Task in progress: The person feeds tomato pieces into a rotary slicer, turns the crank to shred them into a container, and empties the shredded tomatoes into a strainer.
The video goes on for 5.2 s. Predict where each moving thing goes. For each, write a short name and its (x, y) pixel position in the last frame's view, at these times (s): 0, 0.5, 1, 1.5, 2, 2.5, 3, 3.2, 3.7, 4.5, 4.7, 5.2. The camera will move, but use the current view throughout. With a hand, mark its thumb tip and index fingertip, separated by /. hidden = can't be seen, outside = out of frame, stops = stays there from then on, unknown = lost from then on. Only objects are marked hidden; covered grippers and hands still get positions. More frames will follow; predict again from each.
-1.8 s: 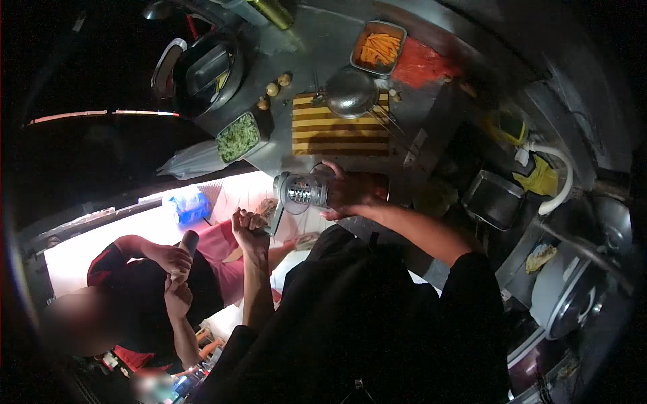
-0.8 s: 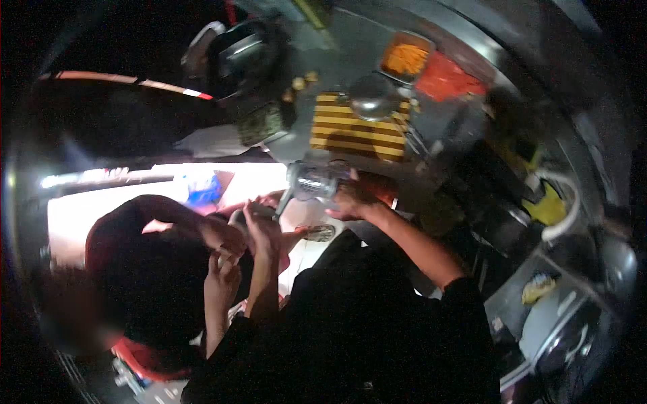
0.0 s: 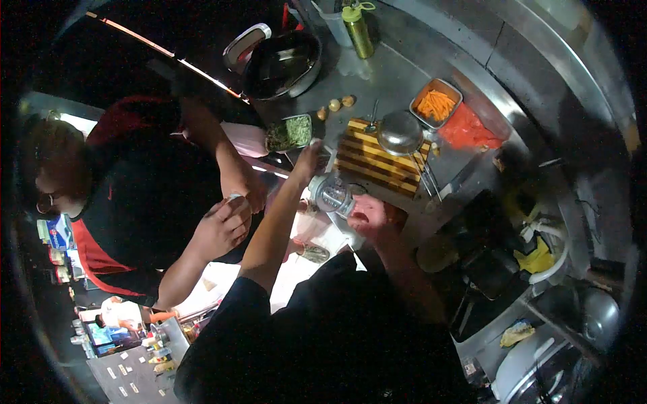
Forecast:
rectangular steel tomato container: (393, 217) (393, 217) (393, 217) (393, 217) (393, 217) (393, 217) (388, 220) (386, 221) (412, 273) (483, 327) (491, 313) (500, 310)
metal mesh strainer: (400, 133) (400, 133) (400, 133) (400, 133) (400, 133) (432, 176) (362, 223) (317, 248) (334, 279) (455, 280) (469, 276) (486, 285)
left hand: (317, 145)/(325, 146) (281, 198)/(291, 202) (314, 123)/(322, 132) (309, 225)/(312, 223) (378, 250)/(379, 248) (408, 251)/(410, 247) (347, 272)/(354, 281) (302, 294)/(309, 299) (321, 319)/(320, 320) (439, 328)/(439, 321) (447, 319)/(450, 312) (453, 316)/(462, 306)
right hand: (353, 214)/(345, 210) (363, 189)/(356, 193) (370, 208)/(363, 210) (387, 225)/(399, 203) (426, 183)/(435, 169) (408, 249)/(410, 245) (409, 228)/(407, 228) (400, 226)/(399, 229) (424, 280)/(426, 276) (481, 334)/(491, 316) (484, 318)/(501, 304) (479, 316)/(518, 298)

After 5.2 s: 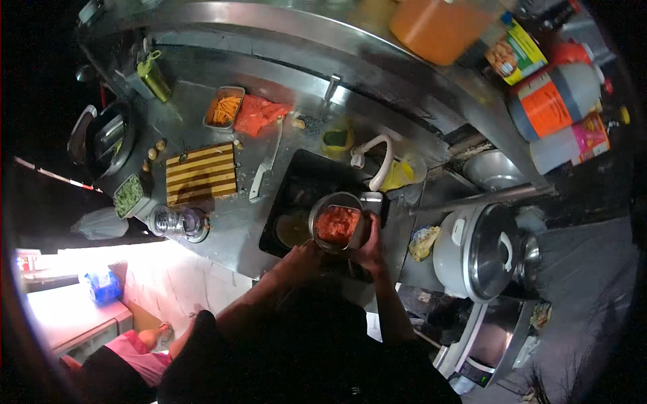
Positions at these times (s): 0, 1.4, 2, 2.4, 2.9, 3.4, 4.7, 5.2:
rectangular steel tomato container: (346, 226) (297, 228) (304, 215) (310, 220) (300, 216) (313, 220) (294, 213) (317, 210)
metal mesh strainer: (335, 220) (319, 222) (311, 216) (318, 213) (317, 217) (326, 223) (313, 214) (319, 212)
left hand: (319, 261)/(321, 249) (323, 259)/(322, 251) (314, 252)/(313, 246) (322, 249)/(322, 242) (327, 252)/(324, 246) (332, 259)/(334, 249) (322, 254)/(325, 245) (318, 249)/(321, 240)
right hand: (340, 246)/(367, 209) (338, 238)/(311, 208) (344, 232)/(331, 195) (348, 239)/(333, 217) (324, 228)/(331, 210) (332, 227)/(349, 203) (326, 229)/(333, 212) (349, 225)/(362, 208)

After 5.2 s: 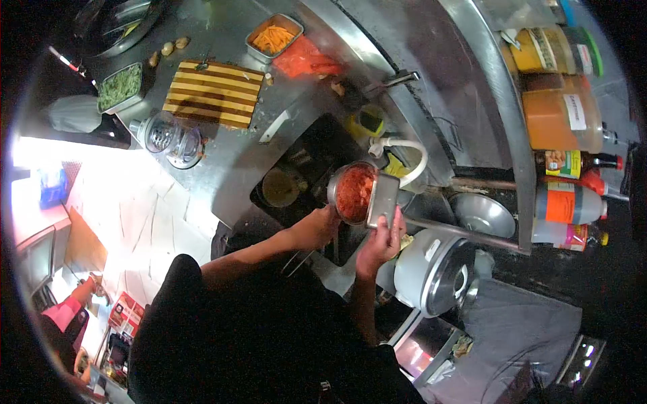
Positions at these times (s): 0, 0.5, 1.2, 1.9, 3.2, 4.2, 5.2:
rectangular steel tomato container: (384, 200) (389, 221) (357, 226) (315, 189) (252, 162) stops
metal mesh strainer: (355, 193) (346, 199) (342, 188) (248, 181) (323, 235) (334, 235) (357, 207)
left hand: (335, 227)/(339, 219) (328, 233)/(330, 222) (322, 234)/(326, 219) (227, 223)/(234, 213) (314, 273)/(310, 267) (329, 270)/(325, 268) (342, 247)/(329, 243)
right hand: (382, 218)/(398, 207) (408, 245)/(402, 224) (340, 248)/(358, 242) (335, 202)/(318, 191) (375, 146)/(372, 143) (382, 149)/(383, 148) (363, 223)/(353, 219)

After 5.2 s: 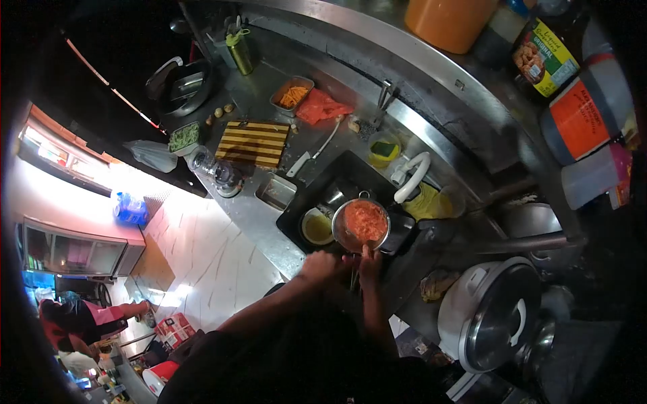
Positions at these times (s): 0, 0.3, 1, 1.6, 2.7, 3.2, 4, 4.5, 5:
metal mesh strainer: (361, 224) (357, 227) (341, 243) (354, 227) (339, 212) (336, 209) (346, 201) (350, 202) (350, 205)
left hand: (342, 265)/(333, 262) (343, 223)/(347, 200) (323, 226)/(327, 218) (257, 264)/(258, 267) (221, 307)/(225, 304) (236, 314)/(241, 314) (242, 312)/(246, 310) (235, 311)/(239, 310) (246, 312)/(251, 311)
right hand: (368, 242)/(361, 240) (364, 249)/(355, 257) (352, 265)/(348, 277) (360, 243)/(356, 255) (339, 228)/(335, 238) (336, 225)/(332, 235) (348, 219)/(343, 229) (352, 217)/(349, 226) (352, 219)/(348, 228)

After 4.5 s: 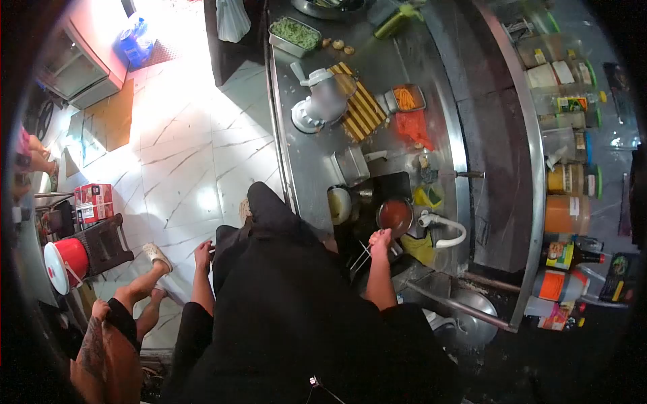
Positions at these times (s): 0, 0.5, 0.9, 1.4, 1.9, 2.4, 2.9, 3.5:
left hand: (209, 240)/(212, 239) (222, 246)/(225, 247) (210, 244)/(212, 243) (211, 254)/(214, 252) (216, 235)/(219, 229) (215, 248)/(220, 246) (213, 241)/(217, 236) (219, 241)/(221, 241)

